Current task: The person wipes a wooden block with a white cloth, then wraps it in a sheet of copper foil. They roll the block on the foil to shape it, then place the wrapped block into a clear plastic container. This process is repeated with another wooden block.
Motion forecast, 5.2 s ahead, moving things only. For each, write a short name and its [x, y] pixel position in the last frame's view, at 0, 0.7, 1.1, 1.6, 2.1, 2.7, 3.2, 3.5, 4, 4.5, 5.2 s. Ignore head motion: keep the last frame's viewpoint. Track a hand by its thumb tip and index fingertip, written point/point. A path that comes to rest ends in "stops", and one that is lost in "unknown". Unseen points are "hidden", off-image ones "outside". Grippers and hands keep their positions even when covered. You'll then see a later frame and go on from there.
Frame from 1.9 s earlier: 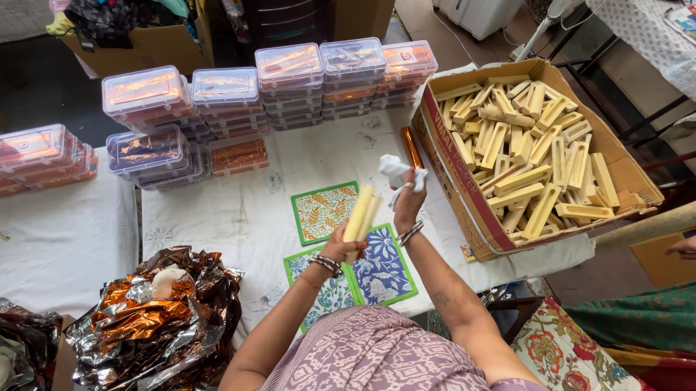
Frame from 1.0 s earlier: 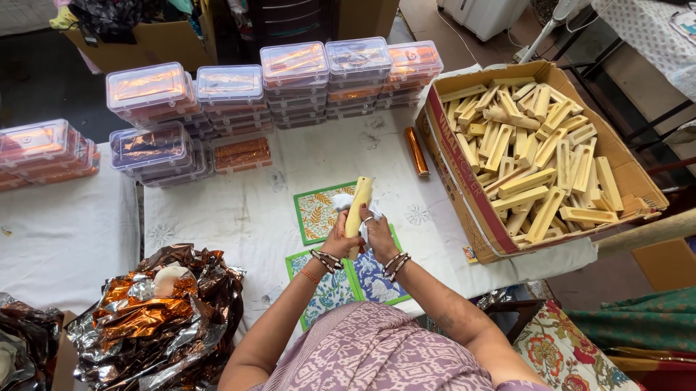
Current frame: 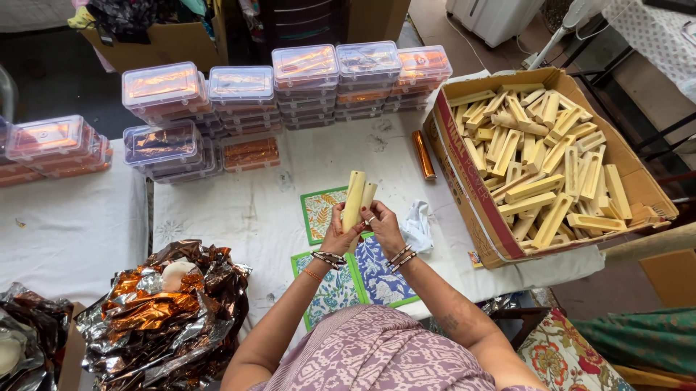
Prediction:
pair of pale wooden block halves: [357, 201] [362, 201] [366, 204] [363, 206] [356, 253] [352, 253] [353, 256] [354, 258] [352, 259] [351, 262] [355, 258]
left hand: [364, 226]/[349, 205] [366, 225]/[349, 198] [369, 225]/[357, 201] [364, 230]/[352, 204] [344, 264]/[351, 242] [342, 258]/[344, 249] [340, 263]/[345, 248] [341, 265]/[345, 250] [339, 263]/[342, 249] [339, 268]/[340, 252] [320, 290]/[308, 279]
right hand: [363, 208]/[359, 206] [368, 205]/[363, 194] [373, 207]/[370, 190] [363, 210]/[355, 198] [365, 256]/[366, 239] [368, 256]/[360, 245] [366, 260]/[363, 246] [367, 262]/[365, 249] [364, 263]/[363, 250] [365, 268]/[363, 253] [376, 260]/[371, 247]

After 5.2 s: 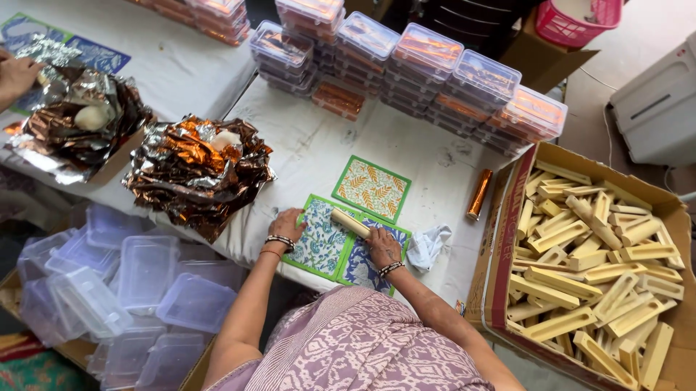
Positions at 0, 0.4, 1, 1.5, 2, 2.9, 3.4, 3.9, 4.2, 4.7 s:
pair of pale wooden block halves: [352, 225] [350, 222] [346, 223] [347, 226] [350, 225] [353, 220] [396, 200] [387, 207] [399, 215] [396, 216]
copper and silver foil sheet: hidden hidden hidden hidden hidden [326, 150] [357, 190] [343, 193] [337, 166] [343, 174]
left hand: [307, 226]/[305, 212] [262, 191]/[259, 182] [205, 122]/[189, 113] [173, 127]/[174, 130] [156, 119]/[158, 122] [281, 127]/[284, 132] [318, 172]/[314, 173] [312, 187]/[305, 176] [307, 172]/[294, 167] [334, 220]/[343, 203]
right hand: [366, 239]/[371, 227] [365, 237]/[370, 226] [360, 237]/[366, 226] [361, 239]/[367, 230] [364, 238]/[370, 229] [363, 238]/[370, 230] [393, 218]/[399, 219] [385, 225]/[393, 227] [397, 231]/[403, 233] [394, 232]/[402, 233]

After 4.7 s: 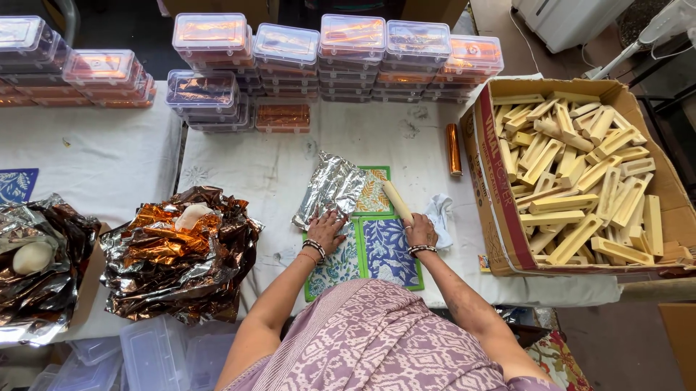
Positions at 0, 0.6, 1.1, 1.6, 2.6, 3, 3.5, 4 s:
pair of pale wooden block halves: [398, 203] [360, 198] [396, 188] [381, 184] [362, 207] hidden hidden hidden
copper and silver foil sheet: [331, 190] [339, 197] [351, 200] [359, 189] [359, 179] stops
left hand: [345, 237]/[344, 217] [371, 247]/[368, 222] [354, 248]/[359, 237] [347, 221]/[349, 220] [344, 202]/[346, 202] [347, 195]/[347, 194] [351, 205]/[356, 202] [348, 206]/[356, 199]
right hand: [404, 219]/[412, 215] [374, 212]/[378, 204] [404, 204]/[410, 201] [391, 201]/[395, 196] [372, 215]/[372, 205] [371, 209]/[374, 199] [376, 205]/[374, 201] [384, 200]/[385, 193]

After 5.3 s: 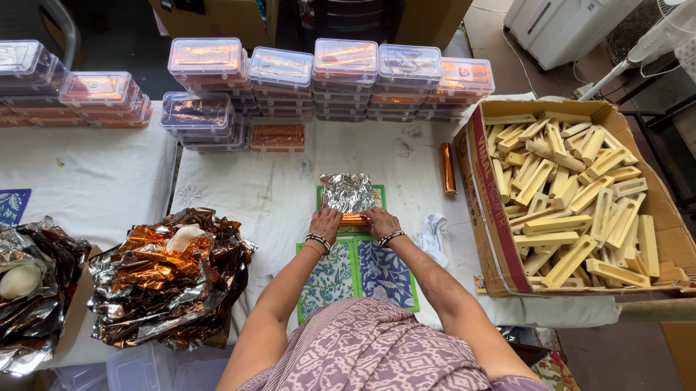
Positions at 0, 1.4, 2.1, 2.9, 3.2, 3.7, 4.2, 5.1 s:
copper and silver foil sheet: [348, 199] [350, 205] [349, 212] [352, 219] [352, 220] [353, 223] [353, 222] [353, 190]
left hand: [334, 225]/[341, 215] [341, 227]/[342, 216] [338, 224]/[342, 214] [340, 226]/[345, 218] [341, 229]/[343, 220] [343, 230]/[346, 217] [335, 223]/[345, 214] [350, 201]/[352, 184]
right hand: [372, 221]/[360, 211] [365, 230]/[364, 215] [366, 223]/[364, 213] [365, 227]/[363, 217] [366, 228]/[362, 217] [370, 226]/[361, 218] [369, 227]/[361, 215] [382, 198]/[368, 195]

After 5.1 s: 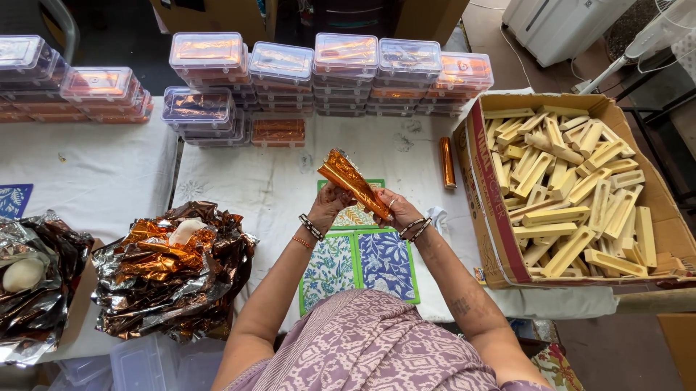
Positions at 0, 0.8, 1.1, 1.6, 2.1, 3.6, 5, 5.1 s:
copper and silver foil sheet: [352, 185] [342, 197] [345, 204] [345, 206] [343, 210] [438, 156] [437, 166] [437, 166]
left hand: [350, 195]/[351, 179] [340, 183]/[342, 179] [293, 156]/[294, 155] [353, 199]/[356, 186] [333, 179]/[332, 176] [263, 230]/[262, 231] [154, 345]/[97, 352] [163, 343]/[113, 352]
right hand: [381, 192]/[368, 190] [368, 219]/[362, 202] [373, 224]/[364, 210] [371, 220]/[358, 217] [363, 228]/[356, 216] [438, 174]/[446, 167] [399, 225]/[403, 210] [400, 225]/[404, 211]

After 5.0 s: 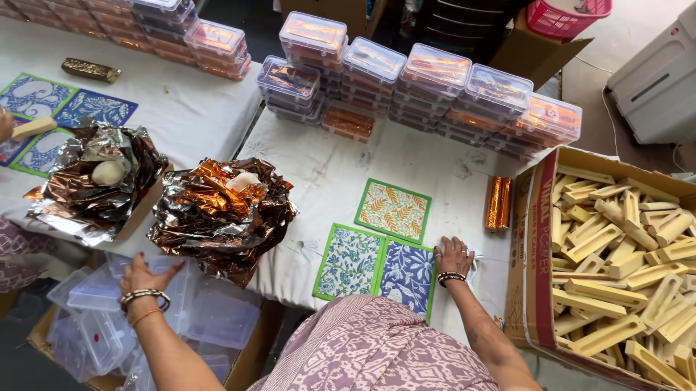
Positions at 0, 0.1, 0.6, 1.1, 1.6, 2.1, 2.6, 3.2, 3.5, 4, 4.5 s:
white cloth: [471, 261] [471, 261] [471, 261] [471, 261] [454, 264] [434, 229] [409, 240] [437, 225] [403, 191] [434, 201] [427, 207]
clear plastic container: [169, 291] [169, 291] [173, 299] [171, 299] [122, 245] [356, 211] [392, 213] [399, 211] [408, 211] [401, 231] [401, 236]
left hand: [185, 266]/[139, 253] [191, 268]/[150, 258] [182, 278]/[146, 254] [179, 287]/[150, 274] [137, 245]/[83, 240] [346, 210]/[335, 197] [380, 221]/[365, 202] [369, 217]/[375, 213] [386, 229]/[384, 206] [383, 248]/[385, 220] [381, 252]/[384, 225]
right hand: [435, 248]/[444, 236] [436, 249]/[444, 238] [437, 250]/[445, 238] [436, 249]/[445, 237] [443, 261]/[461, 249] [439, 210]/[440, 205] [403, 235]/[412, 222] [433, 208]/[436, 197] [399, 193]/[406, 178] [433, 197]/[434, 195] [432, 205]/[428, 205]

